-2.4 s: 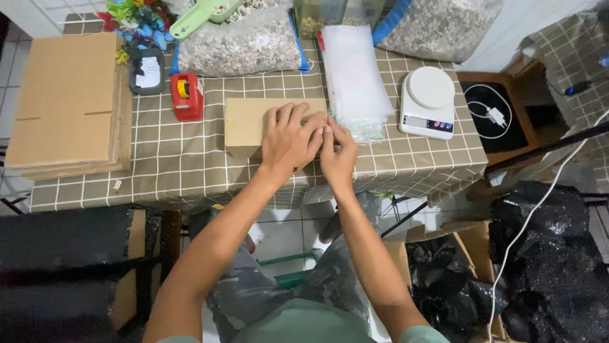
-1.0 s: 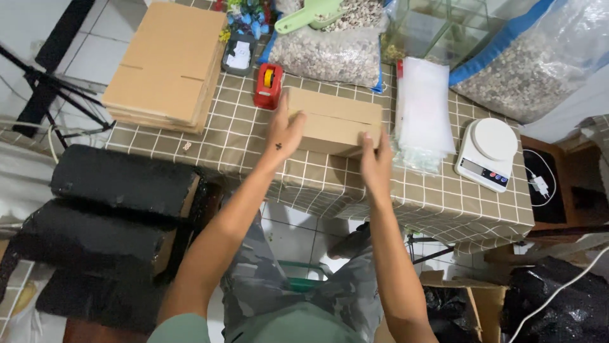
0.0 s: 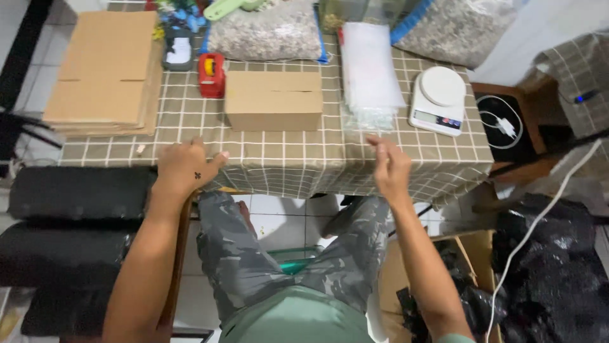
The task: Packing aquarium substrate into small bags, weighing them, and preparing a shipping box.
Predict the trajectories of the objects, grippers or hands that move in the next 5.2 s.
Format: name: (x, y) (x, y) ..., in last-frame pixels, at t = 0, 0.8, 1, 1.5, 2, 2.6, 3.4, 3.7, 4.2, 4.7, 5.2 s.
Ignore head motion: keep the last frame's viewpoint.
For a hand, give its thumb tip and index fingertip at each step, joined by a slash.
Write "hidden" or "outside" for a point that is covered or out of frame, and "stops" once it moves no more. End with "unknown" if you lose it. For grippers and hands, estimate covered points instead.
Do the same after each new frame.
left hand: (228, 154)/(198, 153) (338, 192)/(349, 154) (397, 187)/(404, 165) (468, 204)/(468, 210) (484, 192)/(454, 197) (477, 188)/(480, 190) (494, 242)/(493, 241) (486, 238)/(488, 241) (477, 234)/(479, 237) (468, 235)/(468, 236) (442, 214)/(443, 215)
right hand: (381, 145)/(368, 136) (418, 170)/(431, 150) (396, 188)/(399, 182) (399, 228)/(405, 228) (513, 193)/(523, 177) (475, 207)/(478, 206) (457, 300)/(457, 304) (430, 259)/(441, 261) (445, 263)/(444, 266) (428, 267)/(429, 265) (420, 262)/(420, 262)

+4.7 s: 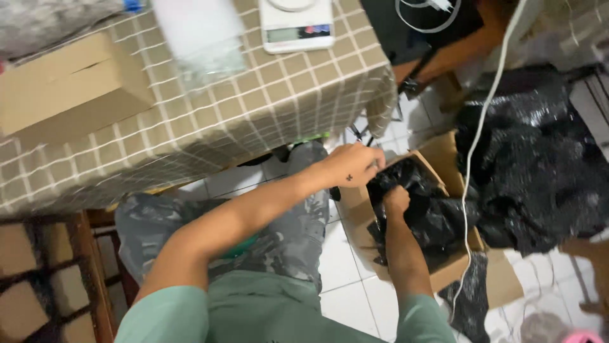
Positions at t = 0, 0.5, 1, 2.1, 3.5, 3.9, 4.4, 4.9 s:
black bubble wrap sheet: hidden hidden hidden (469, 207) (288, 75) (59, 155) outside (171, 174)
left hand: (376, 168)/(379, 169) (336, 157)/(340, 156) (359, 164)/(365, 165) (412, 215)/(417, 216) (186, 95)/(209, 71) (18, 175)/(27, 165) outside outside
right hand: (392, 195)/(393, 193) (385, 192)/(386, 192) (412, 230)/(445, 229) (467, 228)/(471, 229) (416, 136)/(411, 137) (224, 66)/(220, 109) (108, 138)/(122, 124) (190, 119)/(199, 123)

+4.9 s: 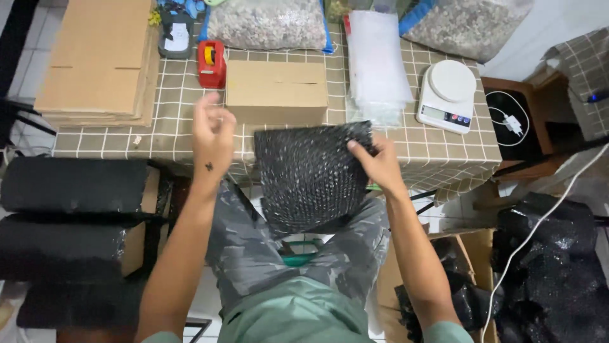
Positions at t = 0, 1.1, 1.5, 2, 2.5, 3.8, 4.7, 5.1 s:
small brown cardboard box: (276, 91) (221, 41) (226, 46) (276, 84) (270, 83) (271, 82) (291, 90) (292, 95)
black bubble wrap sheet: (310, 176) (276, 134) (285, 134) (285, 144) (280, 141) (281, 139) (288, 142) (285, 142)
left hand: (229, 117)/(215, 95) (165, 33)/(158, 33) (168, 39)/(161, 47) (236, 67)/(232, 72) (235, 59)/(226, 61) (240, 61)/(230, 63) (291, 84)/(287, 52) (287, 91)/(272, 76)
right hand: (351, 141)/(354, 147) (312, 97)/(320, 111) (319, 81)/(329, 82) (330, 124)/(325, 108) (308, 134)/(311, 117) (309, 137)/(312, 132) (309, 80)/(309, 51) (307, 86)/(308, 78)

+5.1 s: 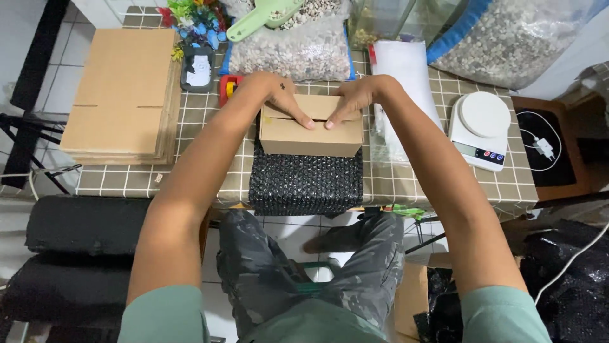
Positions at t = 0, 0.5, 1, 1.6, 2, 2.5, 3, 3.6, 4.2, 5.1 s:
small brown cardboard box: (311, 124) (310, 128) (310, 133) (311, 127) (313, 120) (313, 116) (311, 129) (308, 139) (303, 140) (303, 131)
black bubble wrap sheet: (305, 179) (307, 181) (310, 188) (307, 189) (311, 188) (310, 188) (307, 189) (309, 174) (304, 165) (300, 177)
left hand: (309, 131)/(293, 110) (312, 134)/(292, 113) (308, 144)/(294, 124) (310, 158)/(311, 95) (313, 150)/(309, 91) (302, 141)/(307, 90) (292, 124)/(306, 107) (295, 144)/(307, 131) (299, 210)/(291, 217) (315, 228)/(308, 224)
right hand: (329, 123)/(330, 110) (326, 132)/(327, 110) (326, 139)/(327, 123) (327, 152)/(333, 94) (324, 147)/(327, 95) (313, 146)/(323, 92) (314, 143)/(320, 99) (321, 145)/(315, 118) (315, 162)/(312, 137) (308, 156)/(314, 135)

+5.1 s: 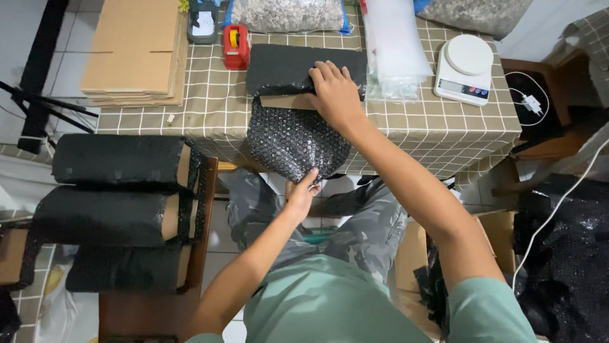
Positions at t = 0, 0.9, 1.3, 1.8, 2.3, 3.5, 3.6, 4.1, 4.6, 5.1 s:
black bubble wrap sheet: (301, 119) (305, 118) (308, 103) (308, 90) (309, 90) (308, 82) (308, 85) (307, 80) (307, 82) (312, 82)
left hand: (317, 171)/(310, 169) (321, 171)/(314, 170) (318, 135)/(324, 154) (325, 102)/(331, 120) (299, 150)/(274, 130) (254, 62)/(250, 81) (254, 55)/(235, 44) (238, 77)/(238, 95) (255, 103)/(248, 88) (316, 73)/(304, 60)
right hand: (308, 97)/(313, 74) (312, 102)/(315, 81) (323, 101)/(323, 92) (330, 136)/(330, 103) (345, 109)/(348, 113) (341, 60)/(340, 57) (340, 60)/(338, 59) (340, 63)/(329, 68) (350, 69)/(338, 71) (336, 65)/(328, 65)

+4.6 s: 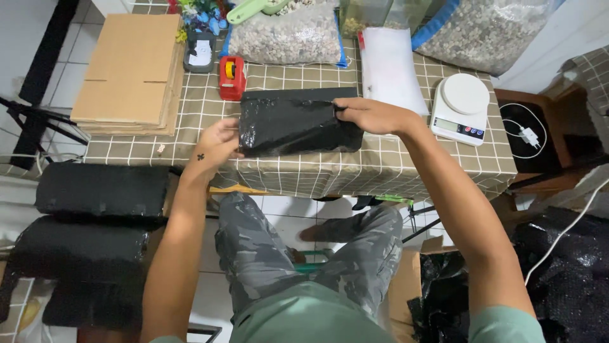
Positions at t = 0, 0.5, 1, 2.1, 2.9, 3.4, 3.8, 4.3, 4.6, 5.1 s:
small brown cardboard box: (300, 122) (304, 122) (303, 119) (297, 122) (302, 119) (301, 120) (304, 114) (306, 92) (318, 91) (306, 101)
black bubble wrap sheet: (300, 121) (304, 122) (303, 118) (297, 120) (302, 118) (301, 119) (304, 113) (306, 91) (318, 89) (306, 100)
left hand: (247, 138)/(240, 121) (308, 114)/(297, 99) (298, 90)/(291, 89) (296, 98)/(294, 90) (308, 109)/(298, 94) (299, 92)/(296, 100) (300, 146)/(303, 82) (315, 120)/(287, 73) (328, 118)/(277, 89) (317, 137)/(287, 114)
right hand: (342, 113)/(330, 112) (328, 109)/(321, 105) (321, 112)/(327, 118) (321, 111)/(320, 87) (308, 103)/(311, 76) (304, 101)/(308, 95) (310, 92)/(315, 89) (330, 84)/(341, 64) (329, 118)/(354, 98) (303, 100)/(313, 60)

